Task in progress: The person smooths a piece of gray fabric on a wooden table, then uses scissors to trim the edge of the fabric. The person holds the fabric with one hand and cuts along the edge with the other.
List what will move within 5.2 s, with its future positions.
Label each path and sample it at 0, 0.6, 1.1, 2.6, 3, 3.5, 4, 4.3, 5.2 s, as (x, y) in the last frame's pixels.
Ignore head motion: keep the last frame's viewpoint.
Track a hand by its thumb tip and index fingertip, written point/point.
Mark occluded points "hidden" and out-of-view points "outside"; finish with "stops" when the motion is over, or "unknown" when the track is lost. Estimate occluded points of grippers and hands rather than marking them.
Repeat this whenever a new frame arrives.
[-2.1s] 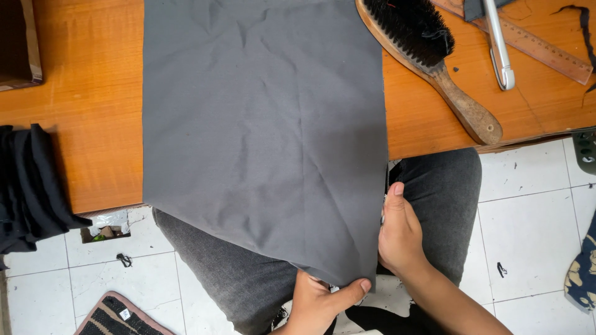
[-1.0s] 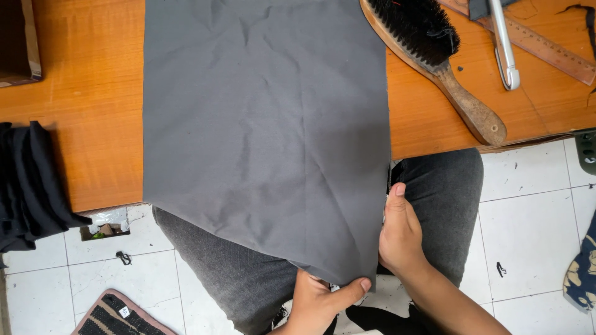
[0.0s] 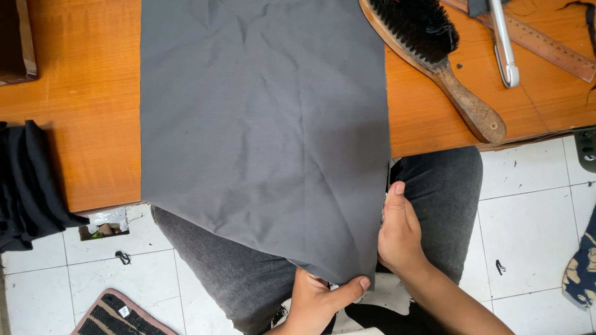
left hand: (367, 278)/(357, 278) (367, 278)/(356, 275) (368, 278)/(359, 273) (366, 277)/(358, 268) stops
right hand: (400, 185)/(395, 219) (399, 185)/(397, 219) (400, 186)/(395, 220) (404, 185)/(395, 219) (406, 182)/(386, 215) (404, 183)/(392, 219) (401, 184)/(396, 220) (406, 183)/(380, 215) (402, 184)/(396, 220)

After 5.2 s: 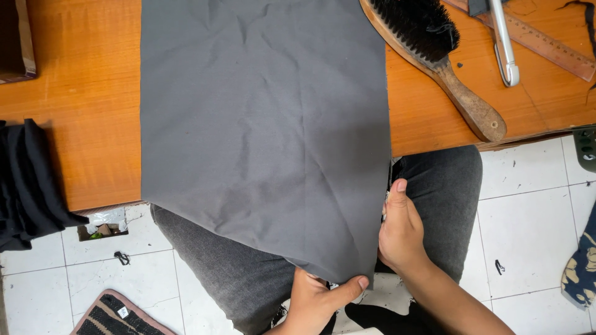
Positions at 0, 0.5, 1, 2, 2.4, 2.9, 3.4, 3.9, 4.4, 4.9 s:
left hand: (365, 277)/(358, 264) (365, 278)/(358, 262) (366, 280)/(356, 266) (365, 280)/(358, 263) (365, 279)/(357, 268) (365, 280)/(354, 277) (365, 279)/(356, 268) (365, 280)/(355, 270) (364, 280)/(356, 265) (363, 281)/(355, 263)

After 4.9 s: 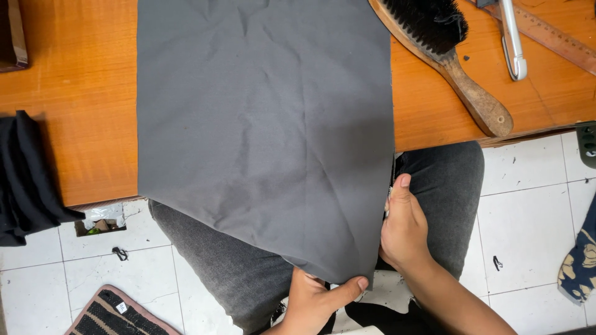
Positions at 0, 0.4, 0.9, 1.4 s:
left hand: (365, 278)/(356, 261) (365, 279)/(353, 276) (364, 280)/(353, 272) (361, 278)/(353, 266)
right hand: (408, 178)/(399, 215) (408, 177)/(399, 215) (408, 176)/(396, 214) (422, 180)/(393, 211)

